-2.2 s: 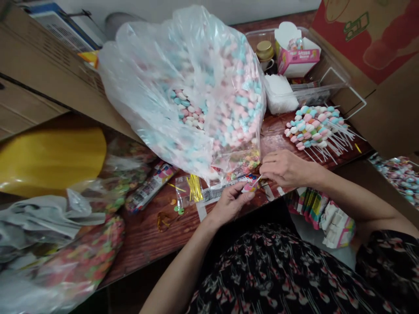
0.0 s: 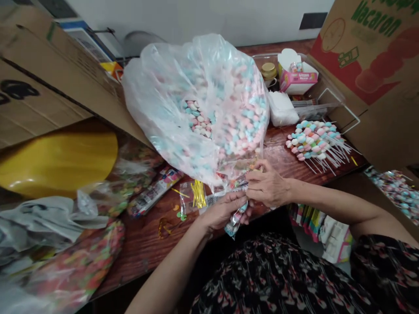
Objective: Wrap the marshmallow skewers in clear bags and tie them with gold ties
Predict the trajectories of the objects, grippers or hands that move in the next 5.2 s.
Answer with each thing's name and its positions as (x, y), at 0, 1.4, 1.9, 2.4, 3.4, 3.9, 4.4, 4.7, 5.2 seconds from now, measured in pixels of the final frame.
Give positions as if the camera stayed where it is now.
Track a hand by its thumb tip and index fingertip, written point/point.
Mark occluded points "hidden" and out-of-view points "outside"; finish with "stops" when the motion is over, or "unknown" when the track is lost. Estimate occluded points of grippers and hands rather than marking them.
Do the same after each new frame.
marshmallow skewer: (237, 218) (241, 207) (239, 207) (237, 208) (241, 201) (246, 200) (245, 228) (253, 223) (241, 188)
clear printed wrapper bag: (237, 218) (241, 207) (239, 207) (237, 208) (241, 201) (246, 200) (244, 228) (252, 223) (241, 188)
gold twist tie: hidden hidden hidden hidden (242, 189) (247, 189) (258, 223) (258, 226) (252, 207)
left hand: (250, 200)/(252, 208) (245, 198)/(245, 197) (242, 197)/(243, 196) (239, 198)/(238, 196) (244, 196)/(244, 195) (250, 195)/(251, 198) (261, 224)/(260, 226) (254, 229)/(254, 223) (251, 196)/(254, 198)
right hand: (251, 194)/(251, 195) (271, 139)/(271, 136) (281, 146)/(277, 146) (278, 144)/(274, 140) (251, 195)/(247, 198) (253, 199)/(255, 203) (266, 222)/(260, 224) (261, 227)/(262, 226) (257, 200)/(263, 206)

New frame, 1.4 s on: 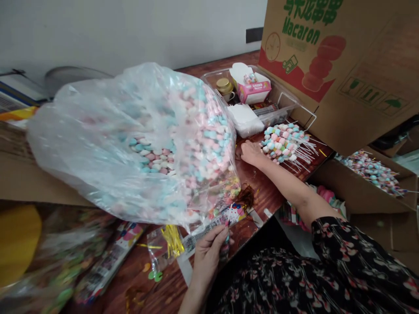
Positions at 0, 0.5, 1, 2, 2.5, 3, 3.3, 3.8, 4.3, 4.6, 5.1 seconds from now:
marshmallow skewer: (225, 242) (222, 245) (219, 247) (222, 238) (228, 235) (231, 272) (238, 263) (214, 227) (201, 275) outside hidden
clear printed wrapper bag: (225, 242) (222, 245) (219, 247) (222, 238) (228, 235) (229, 273) (237, 264) (214, 227) (201, 277) outside hidden
gold twist tie: hidden hidden hidden (219, 225) (225, 221) (244, 260) (244, 266) (232, 246) (206, 264) outside hidden
left hand: (227, 231)/(228, 227) (223, 232)/(225, 228) (219, 235)/(220, 231) (224, 230)/(226, 228) (230, 228)/(233, 229) (246, 261)/(247, 263) (238, 274)/(238, 263) (227, 235)/(233, 232) (203, 290)/(207, 271) outside (226, 241)/(229, 235)
right hand: (243, 154)/(242, 151) (253, 159)/(251, 160) (250, 157)/(246, 154) (231, 227)/(227, 233) (234, 231)/(238, 233) (251, 256)/(247, 260) (248, 265)/(250, 261) (236, 236)/(243, 240) (209, 268)/(213, 271) (228, 259)/(224, 264) (245, 241)/(242, 245)

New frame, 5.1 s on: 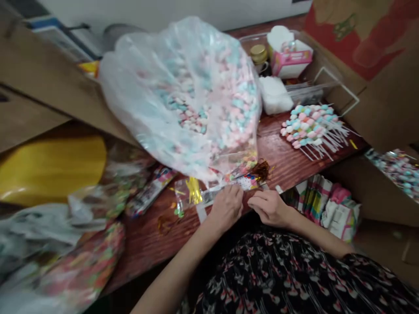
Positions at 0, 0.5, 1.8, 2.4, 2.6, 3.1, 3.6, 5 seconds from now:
marshmallow skewer: hidden hidden hidden (332, 102) (288, 156) (275, 173) (270, 179) (269, 185)
left hand: (238, 200)/(241, 196) (237, 189)/(239, 187) (237, 190)/(238, 189) (238, 190)/(240, 189) (235, 189)/(237, 191) (237, 192)/(241, 192) (237, 190)/(238, 190) (235, 193)/(236, 194)
right hand: (256, 203)/(252, 206) (323, 149)/(319, 147) (333, 118)/(331, 120) (348, 128)/(344, 131) (317, 160)/(316, 162) (302, 179)/(302, 181) (296, 183)/(296, 186) (295, 186)/(296, 190)

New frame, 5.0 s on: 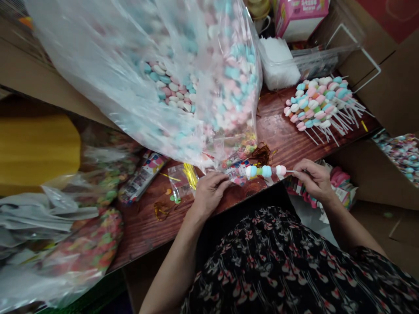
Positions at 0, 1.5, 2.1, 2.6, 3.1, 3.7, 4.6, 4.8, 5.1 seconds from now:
marshmallow skewer: (266, 172) (259, 160) (260, 175) (259, 182) (256, 175) (252, 182) (248, 175) (247, 178) (249, 185)
clear printed wrapper bag: (228, 177) (225, 176) (226, 176) (228, 180) (228, 178) (229, 182) (234, 179) (235, 182) (242, 191)
left hand: (230, 181)/(231, 181) (227, 180)/(230, 179) (227, 181)/(231, 179) (229, 182)/(232, 181) (230, 184)/(232, 183) (231, 185)/(233, 183) (242, 185)/(246, 174) (250, 188)/(249, 181) (259, 205)/(249, 196)
right hand: (296, 174)/(296, 177) (288, 168)/(286, 171) (291, 176)/(287, 178) (292, 184)/(285, 184) (293, 176)/(284, 178) (289, 178)/(281, 179) (284, 171)/(276, 173) (280, 172)/(275, 175) (272, 167)/(270, 170)

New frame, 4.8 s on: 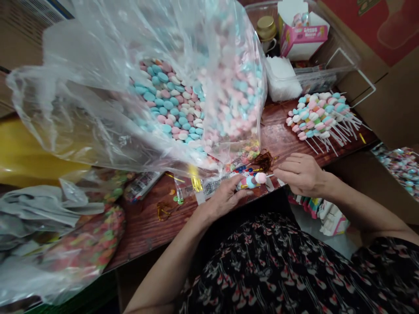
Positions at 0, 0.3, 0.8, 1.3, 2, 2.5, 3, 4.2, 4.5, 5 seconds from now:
marshmallow skewer: (250, 181) (251, 188) (249, 192) (245, 193) (241, 190) (244, 196) (240, 189) (241, 195) (242, 202) (243, 192)
clear printed wrapper bag: (238, 185) (244, 194) (245, 194) (243, 194) (240, 191) (243, 197) (239, 190) (240, 196) (239, 202) (240, 194)
left hand: (252, 191)/(251, 185) (260, 209)/(250, 199) (264, 209)/(254, 200) (257, 207)/(252, 197) (250, 199)/(244, 197) (261, 212)/(249, 207) (247, 197)/(242, 194) (246, 199)/(244, 192) (251, 219)/(248, 210) (250, 200)/(245, 196)
right hand: (282, 176)/(276, 179) (274, 172)/(272, 175) (267, 181)/(264, 183) (262, 183)/(259, 182) (253, 184)/(256, 185) (251, 190)/(256, 189) (254, 181)/(256, 180) (256, 196)/(258, 197) (262, 197)/(259, 198) (269, 182)/(266, 187)

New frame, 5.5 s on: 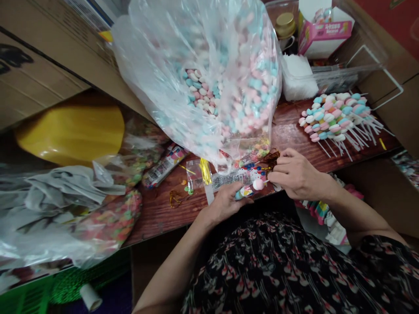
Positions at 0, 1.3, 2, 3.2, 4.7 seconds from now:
marshmallow skewer: (248, 190) (234, 180) (225, 193) (232, 213) (253, 186)
clear printed wrapper bag: (245, 192) (234, 180) (225, 193) (232, 213) (253, 186)
left hand: (250, 200)/(246, 196) (232, 169)/(235, 170) (234, 174)/(237, 179) (251, 198)/(253, 206) (258, 174)/(259, 175)
right hand: (278, 176)/(276, 183) (241, 166)/(238, 159) (234, 167)/(230, 170) (256, 191)/(257, 196) (270, 168)/(260, 164)

